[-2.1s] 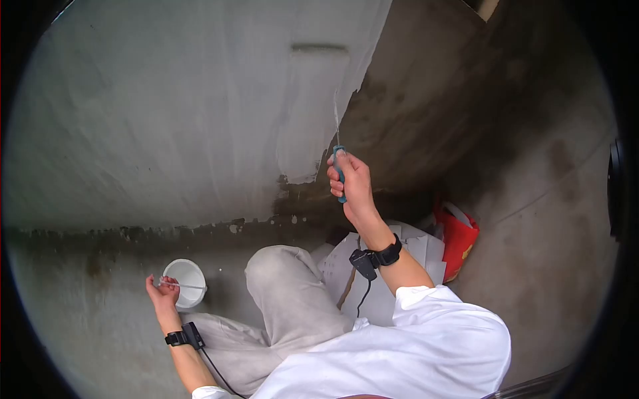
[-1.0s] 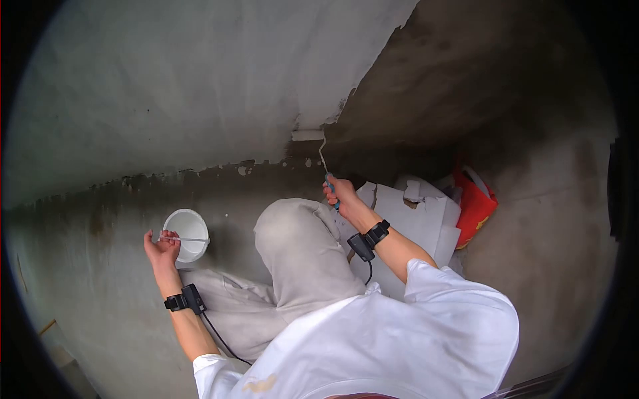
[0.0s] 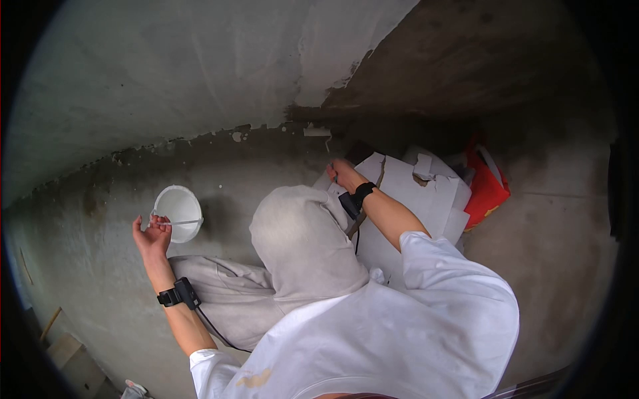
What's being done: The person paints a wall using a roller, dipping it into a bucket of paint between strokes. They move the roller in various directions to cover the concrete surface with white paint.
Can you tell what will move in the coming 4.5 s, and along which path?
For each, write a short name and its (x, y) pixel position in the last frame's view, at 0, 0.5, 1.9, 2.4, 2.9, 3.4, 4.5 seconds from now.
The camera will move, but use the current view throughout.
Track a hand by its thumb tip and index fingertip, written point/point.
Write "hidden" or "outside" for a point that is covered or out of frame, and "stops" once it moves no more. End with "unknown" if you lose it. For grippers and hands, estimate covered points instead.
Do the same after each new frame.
small paint roller with blue handle: (327, 147) (328, 138) (317, 135) (318, 131) (304, 140) (307, 141) (324, 129)
right hand: (331, 159)/(329, 164) (331, 149)/(329, 155) (319, 141)/(318, 150) (321, 144)/(320, 152) (301, 144)/(301, 147) (305, 141)/(304, 148) (335, 154)/(332, 166)

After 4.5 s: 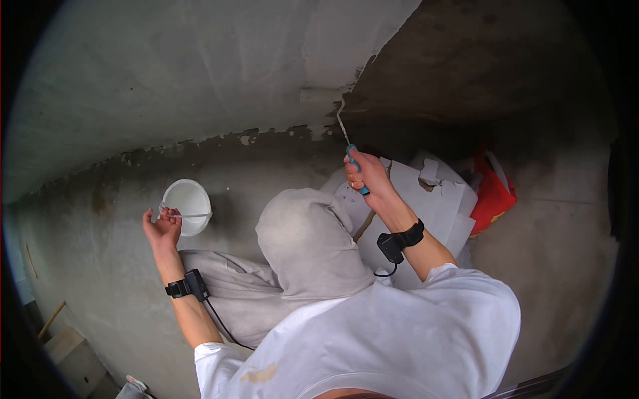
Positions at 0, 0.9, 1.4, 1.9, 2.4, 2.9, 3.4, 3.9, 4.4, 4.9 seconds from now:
small paint roller with blue handle: (342, 128) (334, 132) (320, 146) (251, 196) (259, 204) (262, 215) (271, 223) (280, 223) (293, 230) (303, 234)
small white paint bucket: (186, 207) (187, 208) (194, 206) (213, 217) (227, 228) (233, 234) (235, 241) (239, 240) (248, 241) (242, 242)
left hand: (149, 208)/(162, 209) (151, 207)/(163, 208) (158, 200)/(169, 204) (183, 209)/(197, 213) (196, 222)/(214, 224) (198, 229)/(216, 230) (200, 231)/(217, 233) (203, 232)/(219, 233) (209, 230)/(226, 231) (201, 227)/(219, 230)
right hand: (352, 151)/(350, 162) (343, 153)/(340, 163) (326, 159)/(327, 168) (280, 193)/(293, 192) (278, 203)/(287, 202) (300, 214)/(300, 208) (312, 230)/(310, 221) (323, 232)/(323, 224) (341, 245)/(341, 238) (350, 262)/(351, 252)

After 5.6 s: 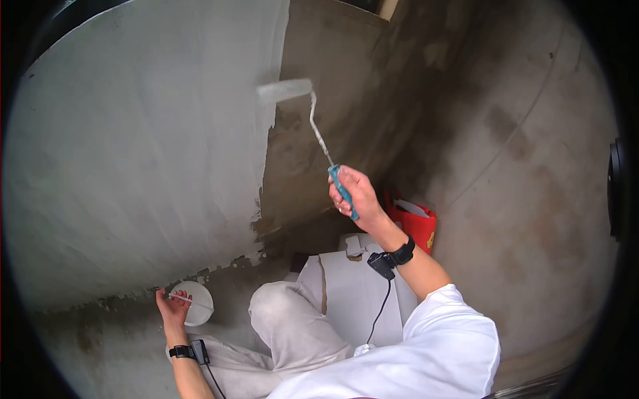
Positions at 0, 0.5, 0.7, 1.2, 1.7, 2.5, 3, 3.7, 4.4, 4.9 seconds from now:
small paint roller with blue handle: (319, 138) (338, 64) (336, 61) (338, 62) (334, 75) (331, 84) (330, 92) (329, 107) (316, 135) (319, 117)
right hand: (342, 172)/(334, 183) (352, 92)/(343, 102) (350, 88)/(341, 97) (346, 89)/(336, 100) (339, 98)/(333, 111) (336, 108)/(332, 119) (335, 114)/(331, 125) (332, 130)/(328, 140) (323, 158)/(319, 168) (324, 139)/(319, 150)

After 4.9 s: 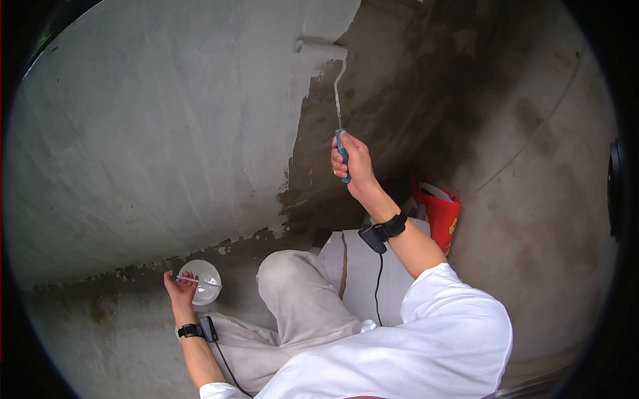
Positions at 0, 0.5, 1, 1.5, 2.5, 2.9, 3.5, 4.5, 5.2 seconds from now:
small paint roller with blue handle: (338, 106) (362, 55) (350, 78) (349, 108) (355, 47) (341, 85) (331, 131) (338, 49) (327, 125)
right hand: (344, 134)/(337, 147) (370, 83)/(361, 98) (358, 108)/(353, 123) (354, 137)/(347, 148) (361, 71)/(352, 86) (346, 115)/(339, 128) (337, 157)/(331, 169) (345, 72)/(337, 88) (335, 150)/(330, 163)

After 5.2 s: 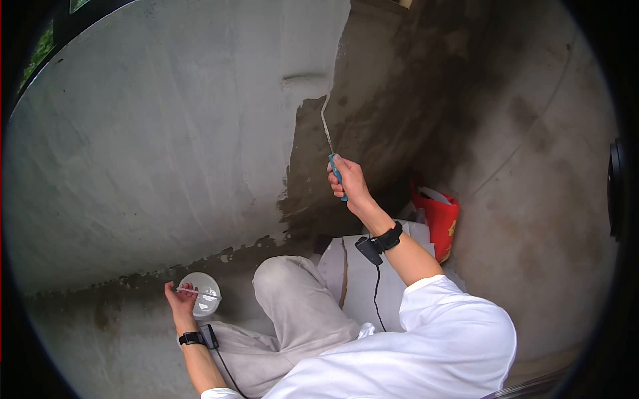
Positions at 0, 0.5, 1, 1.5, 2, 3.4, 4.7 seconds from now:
small paint roller with blue handle: (327, 132) (361, 53) (360, 95) (364, 91) (379, 42) (320, 102) (337, 123)
right hand: (337, 156)/(332, 170) (368, 81)/(360, 95) (369, 122)/(364, 136) (373, 118)/(367, 133) (386, 69)/(377, 83) (325, 127)/(320, 140) (324, 154)/(334, 163)

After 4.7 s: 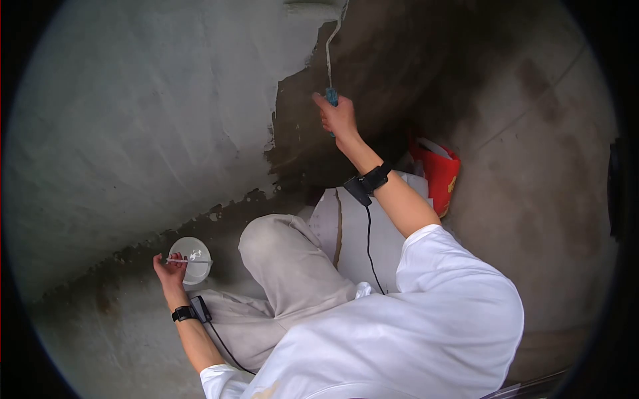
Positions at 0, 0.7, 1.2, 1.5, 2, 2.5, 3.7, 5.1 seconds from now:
small paint roller with blue handle: (329, 63) (321, 69) (317, 92) (315, 107) (311, 134) (306, 128) (297, 128) (294, 183)
small white paint bucket: (190, 260) (190, 261) (190, 259) (190, 259) (189, 259) (187, 260) (186, 260) (185, 248)
right hand: (315, 97)/(326, 108) (306, 102)/(312, 107) (303, 123)/(309, 129) (303, 138)/(309, 144) (305, 164)/(309, 169) (298, 156)/(303, 161) (292, 152)/(295, 158) (295, 207)/(300, 210)

